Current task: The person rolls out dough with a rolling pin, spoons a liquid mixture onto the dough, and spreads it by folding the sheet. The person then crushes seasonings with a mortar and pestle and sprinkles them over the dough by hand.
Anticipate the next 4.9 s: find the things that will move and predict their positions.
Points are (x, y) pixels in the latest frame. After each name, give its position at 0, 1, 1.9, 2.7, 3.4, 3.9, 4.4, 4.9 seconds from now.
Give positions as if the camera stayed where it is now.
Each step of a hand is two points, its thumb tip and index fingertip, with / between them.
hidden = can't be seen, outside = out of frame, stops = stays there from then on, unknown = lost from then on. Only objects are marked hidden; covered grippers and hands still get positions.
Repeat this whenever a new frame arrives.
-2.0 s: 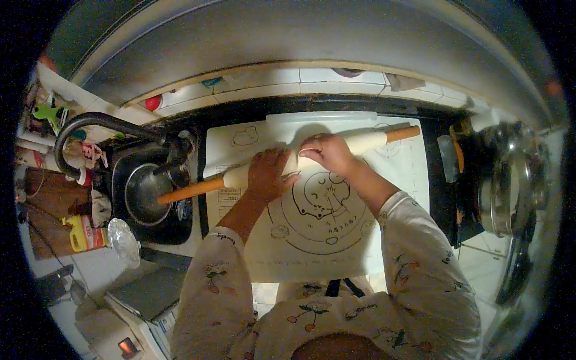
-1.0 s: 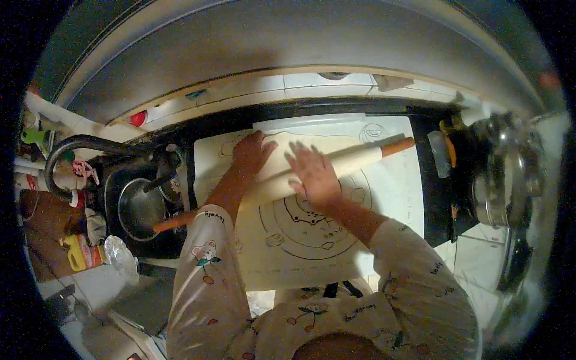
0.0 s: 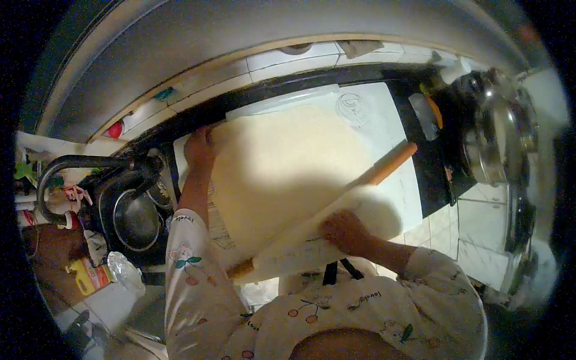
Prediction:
long wooden rolling pin: (322, 219) (354, 280) (433, 314) (483, 322) (523, 304) (516, 329) hidden hidden
large dough sheet: (286, 180) (294, 199) (338, 241) hidden hidden hidden hidden hidden
left hand: (210, 133)/(206, 126) (276, 233)/(261, 210) (326, 285)/(330, 270) (497, 287)/(499, 287) (524, 311)/(521, 309) (520, 302)/(520, 301) (523, 284)/(523, 284) (524, 278)/(525, 277)
right hand: (327, 240)/(321, 224) (365, 272)/(365, 270) (405, 298)/(409, 289) (444, 316)/(444, 317) (487, 308)/(486, 310) (516, 327)/(514, 326) unknown

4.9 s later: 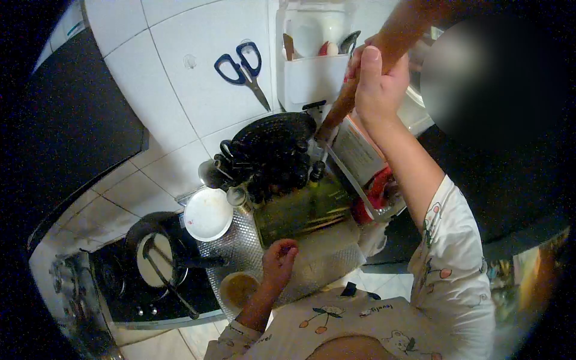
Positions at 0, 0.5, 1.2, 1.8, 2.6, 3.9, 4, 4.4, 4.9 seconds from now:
long wooden rolling pin: (383, 56) (352, 58) (346, 56) (329, 70) (317, 130) (375, 182) (375, 182) hidden hidden
left hand: (294, 250)/(293, 244) (292, 242)/(289, 236) (293, 247)/(292, 241) (298, 247)/(297, 242) (302, 249)/(300, 245) (404, 347)/(404, 342) (400, 353)/(400, 348) (401, 338)/(404, 334) (443, 353)/(444, 351)
right hand: (366, 48)/(368, 47) (329, 53)/(336, 51) (329, 52)/(342, 48) (315, 80)/(329, 69) (311, 137)/(318, 129) (419, 354)/(413, 354) outside outside outside

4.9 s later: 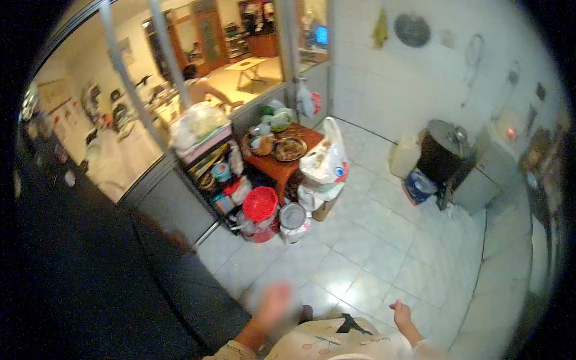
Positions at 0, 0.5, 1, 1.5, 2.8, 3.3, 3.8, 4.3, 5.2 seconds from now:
large dough sheet: hidden (538, 250) (538, 250) (538, 250) (533, 255) (533, 255) (535, 253) (553, 239) (531, 262)
left hand: (288, 294)/(287, 287) (423, 273)/(423, 269) (475, 257)/(477, 253) (526, 247)/(527, 246) (524, 241)/(523, 240) (529, 237)/(528, 237) (534, 238)/(532, 239) (557, 207)/(556, 209) (542, 232)/(541, 233)
right hand: (396, 302)/(391, 308) (408, 358)/outside (432, 342)/(430, 344) (499, 307)/(496, 309) (536, 267)/(534, 272) (535, 272)/(533, 276) (541, 268)/(539, 273) unknown

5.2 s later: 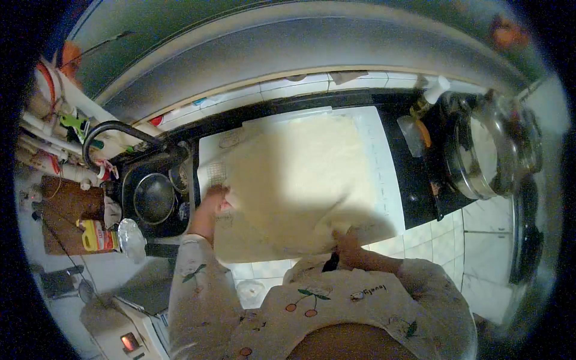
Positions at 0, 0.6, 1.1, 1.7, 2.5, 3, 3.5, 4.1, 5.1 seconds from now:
large dough sheet: (301, 183) (304, 185) (305, 184) (316, 186) stops
left hand: (226, 182)/(228, 182) (247, 208)/(241, 207) (277, 210)/(257, 197) (286, 236)/(269, 216) (295, 245)/(283, 233) (352, 253)/(348, 236) (367, 223)/(363, 219) (444, 238)/(441, 235) (520, 242)/(520, 240)
right hand: (331, 240)/(334, 231) (361, 206)/(361, 211) (346, 199)/(355, 183) (361, 213)/(374, 191) (412, 252)/(417, 243) (434, 248)/(437, 239) (439, 259)/(440, 255) (467, 295)/(469, 294) (513, 293)/(514, 292)

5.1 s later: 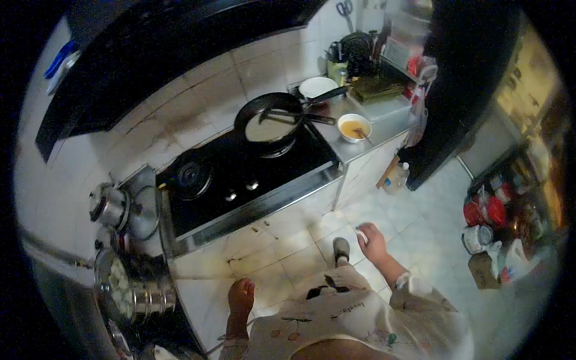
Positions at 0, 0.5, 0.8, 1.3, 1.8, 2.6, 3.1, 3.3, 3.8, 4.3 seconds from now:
white bowl of yellow mixture: (354, 128) (354, 128) (354, 128) (354, 131) (342, 151) outside outside outside hidden hidden
metal spoon: (364, 136) (368, 120) (372, 107) (368, 105) (355, 118) outside outside hidden hidden hidden
left hand: (253, 285)/(250, 283) (335, 179)/(332, 178) (351, 140)/(349, 142) (351, 142)/(352, 141) (341, 165)/(333, 161) outside outside outside unknown
right hand: (361, 235)/(361, 228) (370, 144)/(370, 134) (377, 128)/(376, 127) (376, 123)/(374, 124) (364, 140)/(361, 140) outside outside outside unknown

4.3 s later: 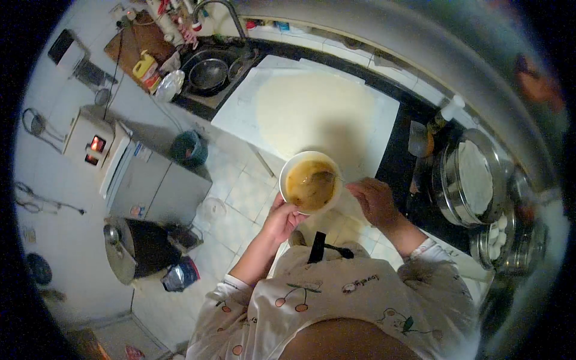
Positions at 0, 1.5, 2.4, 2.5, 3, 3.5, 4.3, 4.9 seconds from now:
white bowl of yellow mixture: (311, 183) (244, 91) (268, 88) (272, 87) (278, 82) (280, 83) stops
metal spoon: (333, 178) (297, 93) (331, 90) (321, 84) (296, 101) (299, 97) (295, 98) (305, 92)
left hand: (297, 206)/(295, 188) (240, 116)/(242, 108) (257, 110)/(263, 103) (260, 108)/(267, 102) (268, 102)/(277, 101) (270, 105)/(279, 100) stops
right hand: (352, 195)/(347, 189) (309, 90)/(307, 95) (339, 96)/(338, 99) (334, 91)/(330, 93) (314, 101)/(308, 105) (308, 103)/(307, 105) (302, 103)/(303, 104) (328, 92)/(320, 95)

